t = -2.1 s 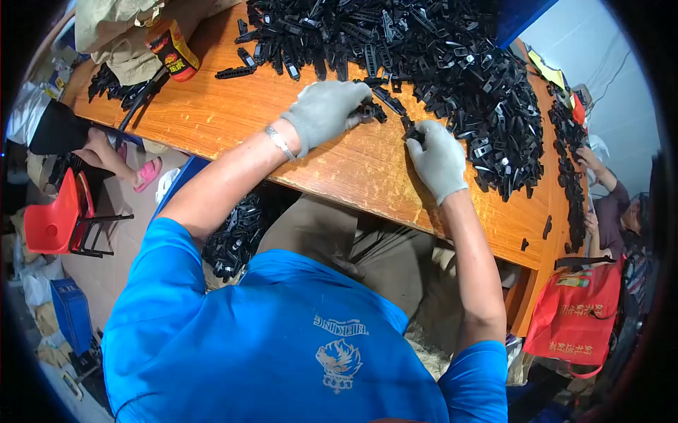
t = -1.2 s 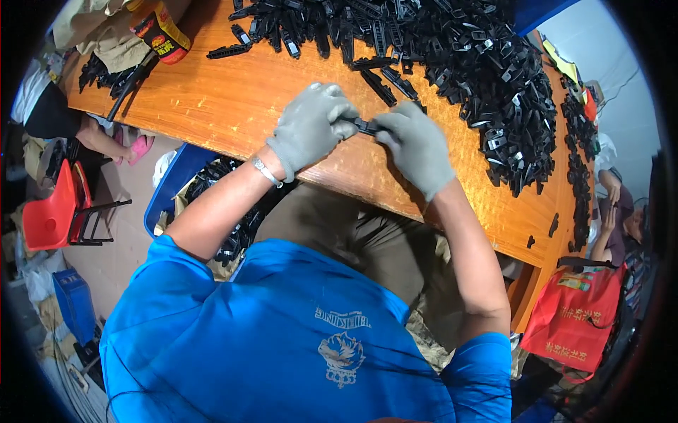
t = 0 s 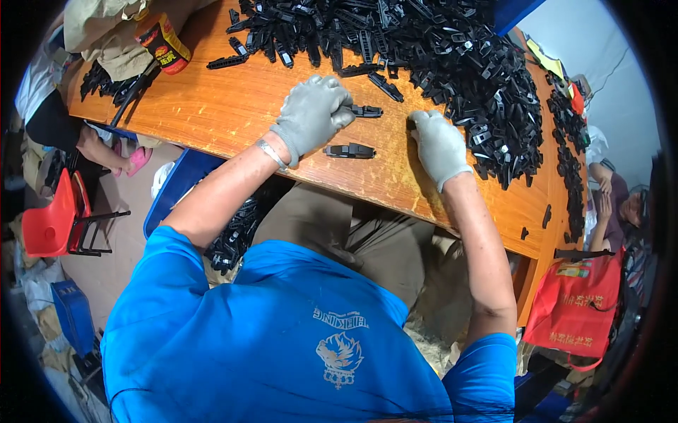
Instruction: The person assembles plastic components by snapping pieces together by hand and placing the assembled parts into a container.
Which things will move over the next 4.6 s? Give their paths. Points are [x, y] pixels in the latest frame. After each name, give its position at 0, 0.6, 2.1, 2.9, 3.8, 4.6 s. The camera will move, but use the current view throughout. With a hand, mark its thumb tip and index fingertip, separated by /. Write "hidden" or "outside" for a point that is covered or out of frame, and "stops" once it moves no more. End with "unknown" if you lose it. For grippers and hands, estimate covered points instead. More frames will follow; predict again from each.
long black plastic clip: [363, 111] [354, 106] [362, 142] stops
small black plastic cap: [411, 124] [363, 107] [381, 144] stops
long black plastic clip: [386, 87] [386, 87] [378, 109] [378, 112] [372, 115] [371, 136]
small black plastic cap: hidden hidden [424, 113] [422, 120] [380, 116] [389, 138]
long black plastic clip: [358, 70] [358, 70] [358, 70] [358, 70] [358, 70] [372, 77]
left hand: [347, 116]/[343, 108] [357, 120]/[352, 111] [363, 118]/[373, 102] [366, 116]/[375, 102] [368, 121]/[366, 112] [364, 80]/[358, 73]
right hand: [417, 131]/[416, 121] [363, 119]/[365, 112] [421, 120]/[427, 102] [425, 135]/[424, 122] [382, 125]/[385, 118] [425, 95]/[429, 89]

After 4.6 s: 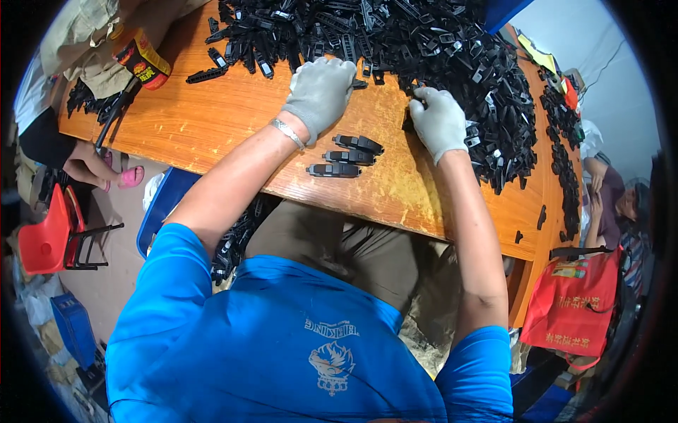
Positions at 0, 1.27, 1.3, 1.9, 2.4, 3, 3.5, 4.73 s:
long black plastic clip: [357, 84] [363, 116] [363, 116] [374, 109] [355, 113] [349, 137] stops
small black plastic cap: [417, 97] [387, 127] [389, 127] [390, 111] [374, 114] [368, 136] stops
long black plastic clip: hidden hidden hidden hidden [317, 63] [318, 53] [368, 113] [356, 111]
small black plastic cap: hidden hidden hidden hidden hidden [409, 121] [408, 120] [373, 110]
left hand: [348, 87]/[343, 79] [347, 114]/[345, 104] [347, 114]/[344, 104] [368, 119]/[363, 111] [343, 117]/[338, 108] [312, 72]/[322, 56] [363, 114]/[359, 104] [349, 115]/[344, 106]
right hand: [413, 100]/[417, 93] [394, 134]/[391, 122] [392, 134]/[389, 123] [376, 116]/[381, 98] [375, 119]/[375, 111] [419, 136]/[419, 126] [405, 127]/[408, 113] [374, 117]/[378, 109]

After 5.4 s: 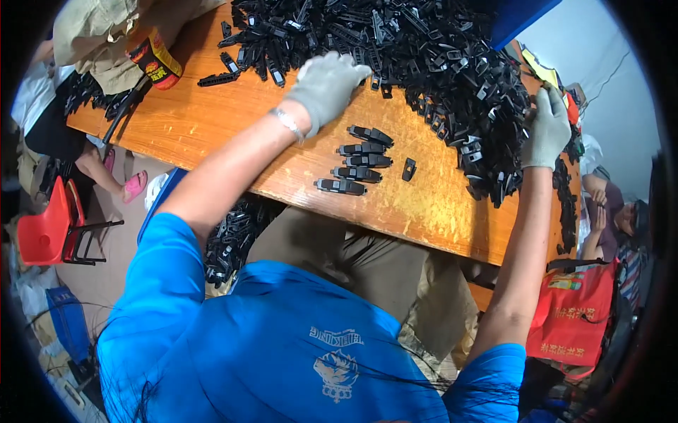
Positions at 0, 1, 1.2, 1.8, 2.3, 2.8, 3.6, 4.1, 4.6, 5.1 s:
long black plastic clip: hidden [368, 95] [371, 109] [376, 112] [373, 113] [383, 129] hidden hidden hidden hidden
small black plastic cap: [409, 169] [420, 158] [416, 152] [401, 136] [389, 115] [394, 135] hidden hidden hidden hidden
left hand: [351, 91]/[361, 79] [366, 95]/[370, 81] [357, 105]/[354, 95] [362, 112]/[358, 103] [365, 117]/[363, 108] [389, 146]/[391, 110] [211, 160]/[213, 142] [277, 41]/[257, 24] [322, 72]/[298, 45] [325, 110]/[326, 78]
right hand: [522, 90]/[525, 80] [419, 165]/[425, 152] [413, 159]/[425, 150] [398, 146]/[405, 130] [388, 123]/[389, 114] [412, 146]/[414, 134] [426, 165]/[424, 158] [424, 167]/[423, 161] [413, 106]/[417, 95] [412, 145]/[412, 134]

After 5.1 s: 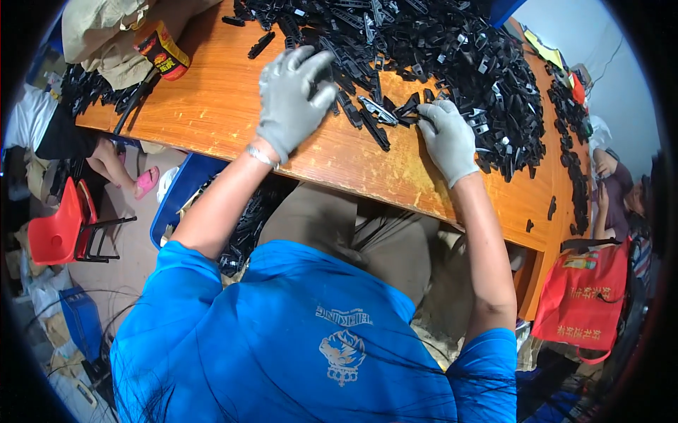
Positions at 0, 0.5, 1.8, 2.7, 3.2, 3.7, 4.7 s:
long black plastic clip: [375, 129] hidden [349, 159] [359, 143] hidden hidden hidden
small black plastic cap: hidden [403, 116] [389, 163] [371, 142] hidden hidden hidden
long black plastic clip: hidden hidden hidden [351, 110] [351, 110] [343, 125] [328, 157]
small black plastic cap: hidden hidden hidden hidden [432, 120] [426, 140] [339, 159]
left hand: [332, 87]/[331, 57] [385, 149]/[372, 136] [381, 161]/[384, 147] [359, 149]/[357, 140] [290, 131]/[303, 115] [358, 141]/[351, 132] [313, 163]/[312, 150]
right hand: [420, 121]/[419, 110] [405, 125]/[404, 117] [394, 178]/[390, 162] [377, 150]/[377, 141] [426, 127]/[432, 114] [432, 148]/[431, 139] [347, 165]/[348, 153]

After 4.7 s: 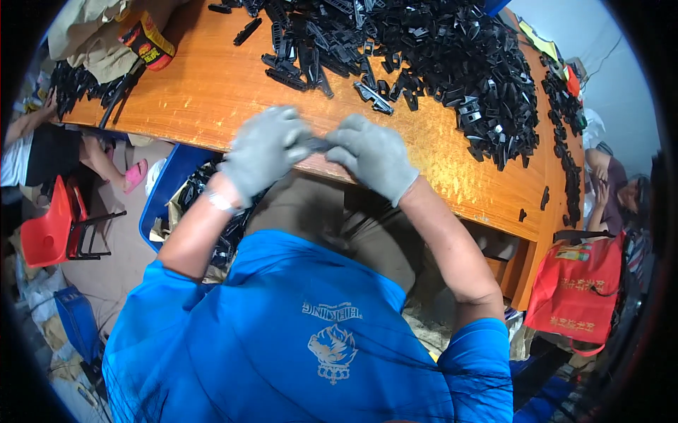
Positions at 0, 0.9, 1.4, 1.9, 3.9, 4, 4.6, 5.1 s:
black clip with metal insert: [374, 97] [385, 110] [377, 130] [368, 126] [369, 129] [369, 129] hidden hidden
small black plastic cap: hidden hidden [414, 125] [387, 127] hidden hidden hidden hidden
long black plastic clip: hidden hidden hidden hidden [382, 122] [378, 116] [360, 128] [349, 128]
small black plastic cap: hidden hidden hidden hidden [415, 128] [414, 129] [375, 127] [360, 127]
left hand: [299, 150]/[299, 137] [373, 105]/[374, 95] [364, 129]/[363, 118] [359, 133]/[354, 121] [373, 128]/[380, 121] [370, 119]/[374, 111] [355, 132]/[351, 122] [351, 134]/[345, 127]
right hand: [335, 151]/[336, 139] [431, 140]/[428, 129] [421, 134]/[418, 126] [388, 133]/[390, 121] [415, 137]/[418, 127] [413, 139]/[417, 129] [377, 133]/[377, 120] [362, 137]/[361, 126]

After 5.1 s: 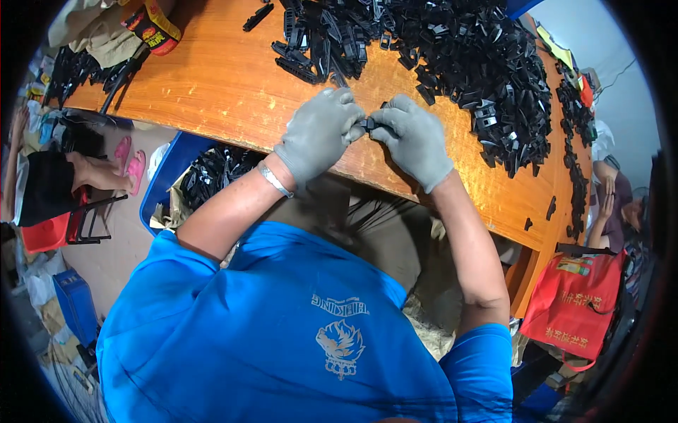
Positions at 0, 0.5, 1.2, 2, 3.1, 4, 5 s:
long black plastic clip: [298, 71] [298, 71] [298, 104] [258, 134] hidden hidden hidden
small black plastic cap: hidden [386, 101] [374, 124] [278, 137] hidden hidden hidden
long black plastic clip: hidden hidden hidden [295, 54] [332, 121] [252, 147] hidden
long black plastic clip: hidden hidden hidden hidden [347, 85] [347, 85] [343, 108]
left hand: [364, 130]/[358, 123] [274, 91]/[280, 76] [292, 111]/[287, 100] [245, 138]/[251, 125] [322, 126]/[324, 111] [242, 146]/[251, 129] [340, 107]/[345, 101]
right hand: [374, 134]/[374, 123] [385, 109]/[387, 97] [375, 134]/[377, 122] [310, 133]/[314, 128] [413, 121]/[414, 116] [347, 130]/[347, 120] [416, 119]/[409, 109]

